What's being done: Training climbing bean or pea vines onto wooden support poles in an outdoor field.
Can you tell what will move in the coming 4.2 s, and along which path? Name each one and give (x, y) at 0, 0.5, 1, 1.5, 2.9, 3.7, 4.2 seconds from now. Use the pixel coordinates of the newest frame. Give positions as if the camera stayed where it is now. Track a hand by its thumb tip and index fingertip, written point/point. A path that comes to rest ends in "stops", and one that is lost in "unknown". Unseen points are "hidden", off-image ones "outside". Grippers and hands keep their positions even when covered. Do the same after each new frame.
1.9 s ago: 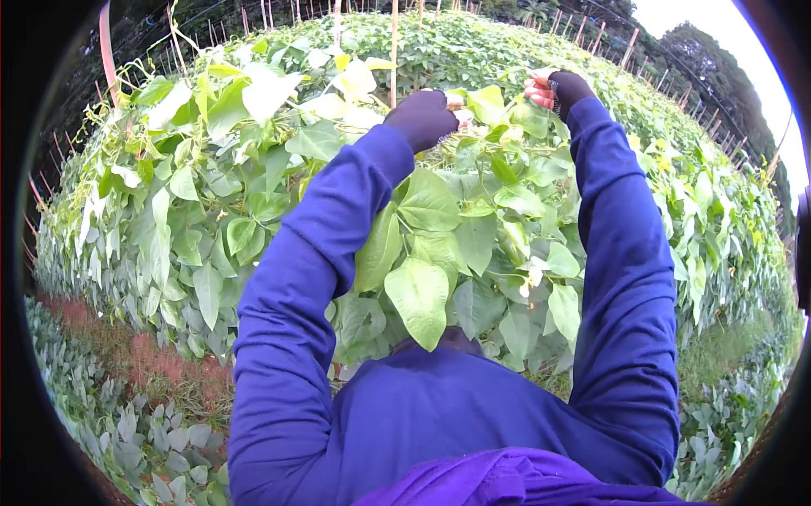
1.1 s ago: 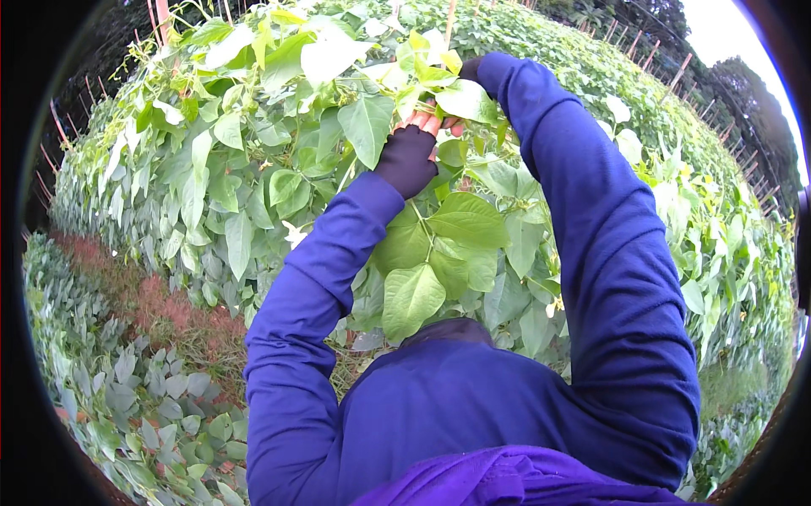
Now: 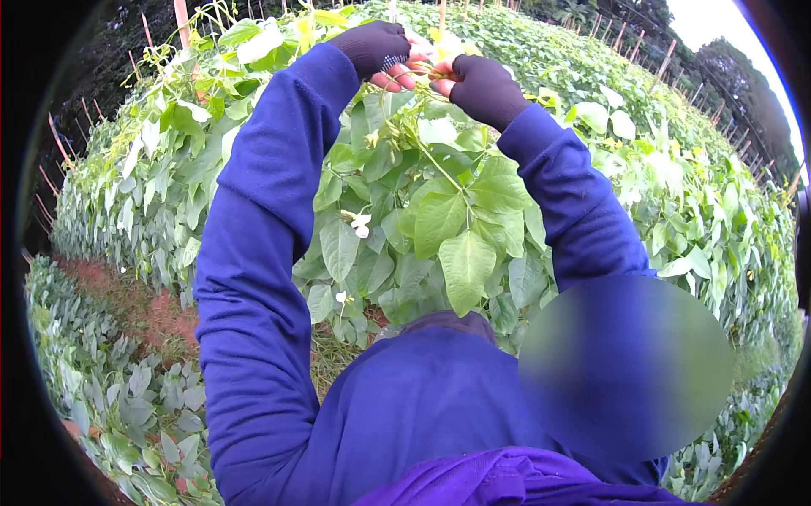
leafy bean vine shoot: (431, 66) (459, 63) (383, 80) (381, 80) (456, 75) hidden hidden
bean vine shoot with broad leaves: hidden hidden hidden hidden hidden (674, 160) (652, 118)
left hand: (429, 53)/(424, 49) (442, 64)/(439, 46) (362, 114)/(380, 95) (373, 76)/(357, 57) (364, 70)/(376, 59) (653, 155)/(668, 148) (679, 111)/(669, 105)
right hand: (433, 86)/(441, 79) (510, 43)/(497, 47) (399, 65)/(400, 66) (400, 80)/(388, 73) (401, 127)/(395, 108) (657, 315)/(656, 310) (643, 339)/(642, 333)

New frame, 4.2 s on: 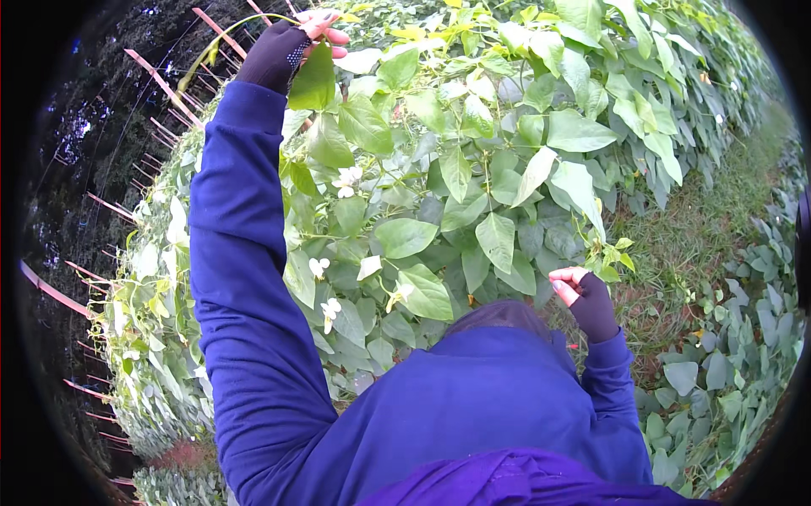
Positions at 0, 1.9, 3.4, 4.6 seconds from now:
bean vine shoot with broad leaves: (310, 70) (303, 91) (310, 154) (242, 191)
left hand: (325, 20)/(335, 17) (315, 133)/(293, 103) (304, 216)/(314, 206) (235, 213)/(235, 199)
right hand: (555, 286)/(553, 277) (323, 64)/(314, 64) (311, 115)/(315, 108) (254, 175)/(255, 169)

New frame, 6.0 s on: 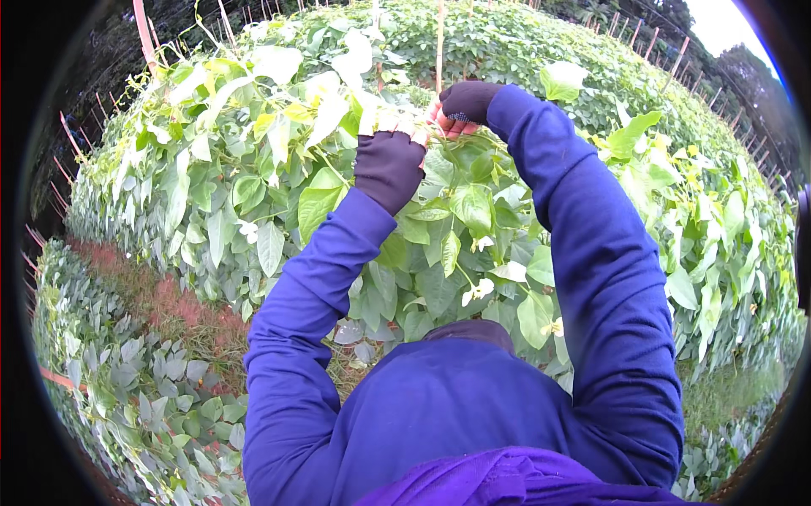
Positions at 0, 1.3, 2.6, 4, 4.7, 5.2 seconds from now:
long thin bean vine runner: hidden (670, 376) (664, 368) (609, 390) (635, 364) (665, 298)
left hand: (416, 165)/(415, 152) (461, 144)/(476, 133) (613, 343)/(613, 341) (569, 346)/(571, 346) (565, 265)/(571, 265) (654, 213)/(650, 213)
right hand: (439, 123)/(432, 124) (567, 311)/(561, 296) (661, 348)/(657, 345) (626, 416)/(623, 407) (676, 439)/(676, 433) (727, 300)/(720, 294)

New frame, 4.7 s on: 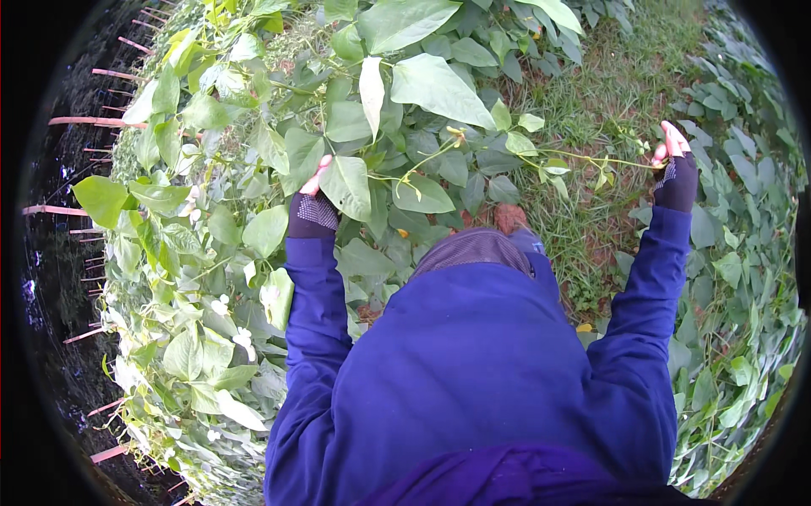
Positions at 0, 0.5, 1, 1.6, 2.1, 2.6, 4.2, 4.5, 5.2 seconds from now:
long thin bean vine runner: (488, 143) (371, 80) (411, 78) (460, 82) (425, 173) (422, 194) (355, 136) (369, 139) (350, 147)
left hand: (319, 170)/(330, 153) (189, 133)/(212, 109) (413, 158)/(411, 157) (422, 137)/(426, 121) (381, 215)/(375, 197) (392, 231)/(389, 220) (295, 259)/(282, 232) (360, 247)/(348, 222) (355, 247)/(350, 226)
right hand: (672, 132)/(663, 122) outside outside (423, 22)/(405, 35) (455, 167)/(434, 155) (476, 128)/(472, 116) (383, 61)/(380, 64) (365, 63)/(360, 59) (364, 65)/(351, 59)

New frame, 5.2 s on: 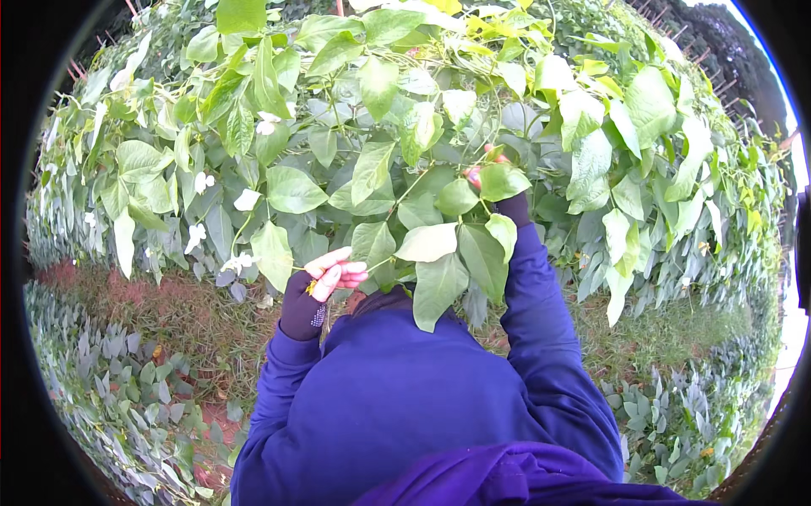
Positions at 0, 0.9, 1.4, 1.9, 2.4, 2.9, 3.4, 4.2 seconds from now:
long thin bean vine runner: (408, 221) (420, 210) (414, 215) (415, 214) (421, 218) (415, 211) (409, 201) (440, 127)
left hand: (331, 271)/(342, 250) (320, 262)/(336, 246) (326, 273)/(342, 256) (326, 263)/(342, 246) (330, 275)/(346, 258) (332, 279)/(349, 261) (302, 197)/(328, 165) (409, 149)/(420, 131)
right hand: (477, 168)/(477, 151) (514, 140)/(516, 131) (478, 119)/(478, 112) (496, 131)/(499, 122) (511, 117)/(515, 109) (492, 103)/(492, 102) (501, 97)/(507, 102) (487, 56)/(476, 44)

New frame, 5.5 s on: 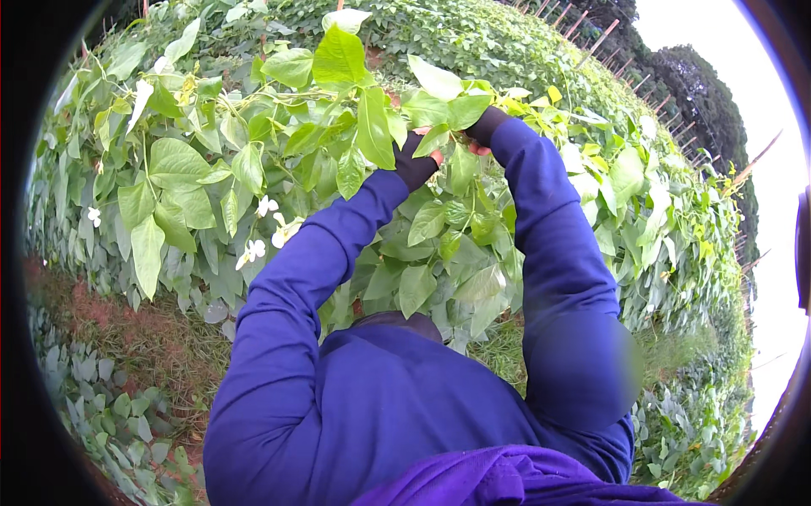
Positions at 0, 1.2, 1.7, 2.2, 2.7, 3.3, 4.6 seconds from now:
tangled bunch of bean vine shoots: (463, 108) (466, 115) (469, 83) (513, 105) (501, 188) (495, 261) (497, 286)
left hand: (441, 153)/(438, 138) (397, 136)/(384, 119) (394, 101)/(398, 86) (524, 60)/(495, 21) (477, 228)/(489, 198) (470, 322)/(486, 304) (485, 309)/(513, 278)
right hand: (451, 120)/(455, 122) (504, 87)/(510, 100) (534, 73)/(523, 90) (528, 161)/(514, 148) (537, 259)/(557, 198) (590, 267)/(567, 241) (585, 293)/(564, 288)

